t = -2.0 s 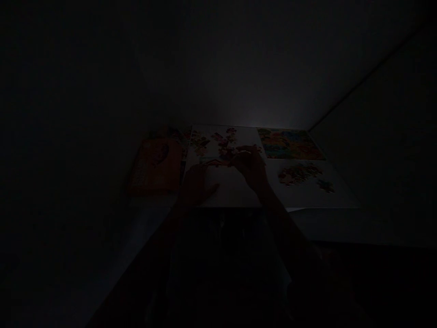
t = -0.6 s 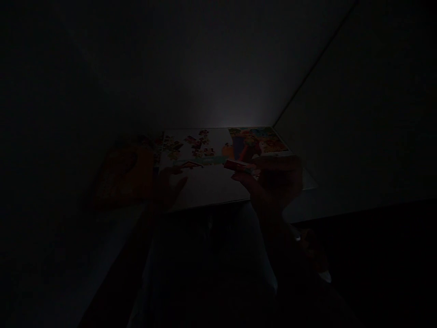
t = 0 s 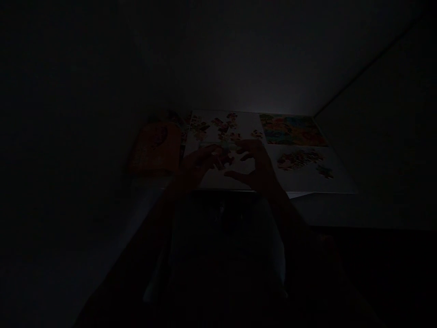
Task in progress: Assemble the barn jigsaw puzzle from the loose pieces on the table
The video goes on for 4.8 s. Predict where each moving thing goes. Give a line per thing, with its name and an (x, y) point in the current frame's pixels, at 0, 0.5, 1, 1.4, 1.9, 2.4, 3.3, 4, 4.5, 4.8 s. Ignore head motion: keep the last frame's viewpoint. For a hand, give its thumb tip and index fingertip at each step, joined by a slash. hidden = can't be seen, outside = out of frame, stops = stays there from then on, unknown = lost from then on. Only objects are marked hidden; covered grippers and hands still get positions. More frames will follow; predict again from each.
red barn edge puzzle piece: (224, 158) (222, 166) (226, 156) (212, 157) (205, 157) (203, 156) (204, 166) (205, 166) (208, 169) (208, 169)
dark red puzzle piece: (232, 117) (232, 117) (232, 117) (232, 117) (232, 117) (232, 117) (232, 117) (233, 114) (210, 153) (208, 154)
left hand: (220, 156)/(221, 151) (221, 162)/(223, 154) (205, 165)/(202, 154) (208, 166)/(197, 149) (210, 168)/(203, 152) (212, 170)/(204, 151) (206, 169)/(206, 161) (206, 169)/(205, 160) (208, 167)/(202, 156) (210, 170)/(206, 153)
right hand: (223, 176)/(231, 146) (225, 176)/(222, 160) (225, 167)/(228, 148) (212, 161)/(212, 150) (217, 163)/(219, 151) (243, 169)/(246, 161) (239, 138)/(240, 134) (232, 111)/(237, 111) (211, 151)/(213, 149) (214, 154)/(213, 148)

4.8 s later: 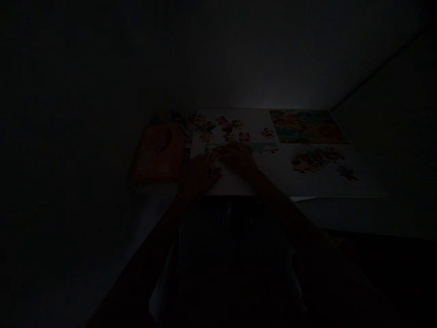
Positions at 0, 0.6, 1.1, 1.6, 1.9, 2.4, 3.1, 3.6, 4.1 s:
red barn edge puzzle piece: (215, 172) (215, 172) (215, 172) (215, 172) (215, 172) (215, 169) (213, 168) (213, 167) (211, 162)
left hand: (219, 174)/(213, 155) (216, 171)/(212, 158) (214, 168)/(209, 154) (214, 161)/(209, 149) (217, 165)/(211, 151) (216, 168)/(211, 151) (214, 175)/(212, 161) stops
right hand: (222, 156)/(221, 150) (222, 158)/(217, 151) (217, 161)/(216, 151) (222, 157)/(221, 150) (221, 160)/(220, 153) (218, 174)/(219, 164) (217, 172)/(216, 164) (230, 160)/(229, 157) (235, 153)/(235, 154)

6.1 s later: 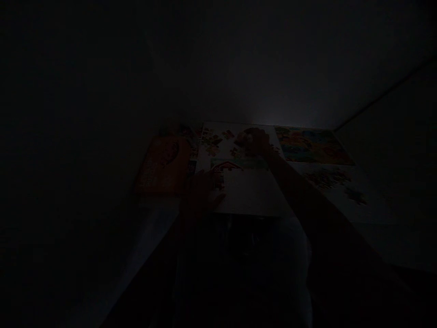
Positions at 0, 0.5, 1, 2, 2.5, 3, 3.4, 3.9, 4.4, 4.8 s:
orange and red puzzle piece: (241, 141) (240, 147) (260, 159) (269, 178) (268, 184) stops
tan and green edge puzzle piece: (212, 149) (212, 149) (212, 149) (212, 149) (212, 149) (212, 149) (212, 147) (213, 145) (214, 142) (226, 146)
left hand: (222, 193)/(219, 175) (223, 195)/(219, 176) (223, 194)/(218, 173) (225, 183)/(218, 165) (224, 196)/(214, 171) (228, 197)/(215, 172) stops
right hand: (241, 138)/(244, 135) (233, 155)/(237, 145) (265, 158)/(265, 155) (261, 173)/(263, 162) (231, 133)/(238, 135) (226, 131)/(231, 128) (213, 145)/(220, 139) (210, 140)/(220, 135) (213, 140)/(215, 135) (228, 138)/(232, 141)

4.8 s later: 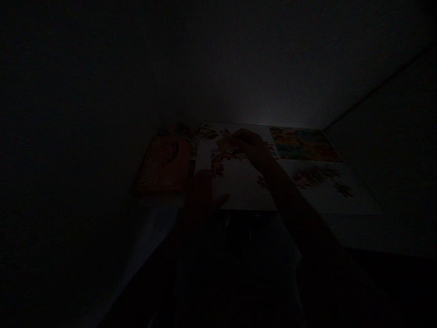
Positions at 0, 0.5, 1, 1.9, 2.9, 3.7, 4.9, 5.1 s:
tan and green edge puzzle piece: (226, 144) (260, 186) (272, 207) (237, 180) (219, 181) stops
left hand: (227, 193)/(214, 170) (231, 197)/(216, 166) (258, 213)/(258, 182) (236, 190)/(221, 162) (224, 187)/(222, 172) (223, 191)/(219, 171) (224, 195)/(214, 170) (224, 196)/(215, 170)
right hand: (226, 138)/(230, 140) (253, 174)/(251, 166) (261, 195)/(257, 172) (275, 178)/(275, 174) (274, 181)/(275, 181) (273, 181)/(274, 182) (213, 139)/(219, 134) (209, 139)/(216, 135)

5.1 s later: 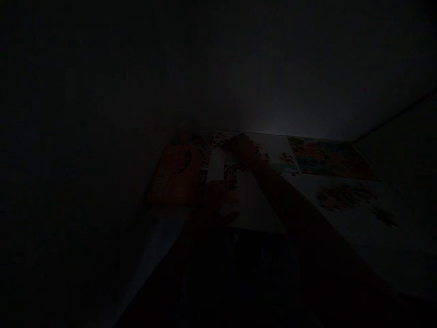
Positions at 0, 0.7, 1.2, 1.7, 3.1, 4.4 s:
dark brown and green puzzle piece: (227, 145) (251, 170) (250, 179) stops
green puzzle piece: (220, 143) (220, 143) (220, 143) (223, 146) (274, 210) (269, 205)
right hand: (222, 148)/(229, 144) (244, 174)/(246, 163) (223, 152)/(224, 143) (220, 148)/(224, 142) (263, 209)/(269, 193) (283, 200)/(288, 189)

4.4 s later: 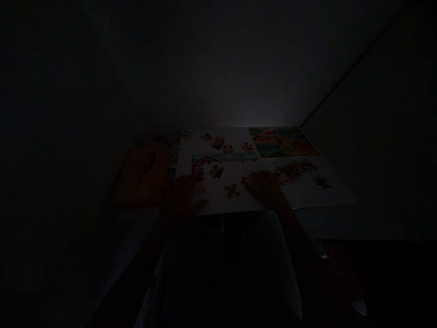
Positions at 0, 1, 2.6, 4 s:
red and pink edge puzzle piece: (218, 142) (216, 142) (200, 203) (199, 199)
left hand: (203, 197)/(196, 176) (219, 147)/(212, 142) (204, 213)/(205, 198) (203, 203)/(197, 181)
right hand: (246, 184)/(250, 175) (245, 185)/(249, 174) (247, 187)/(252, 176) (209, 141)/(217, 139)

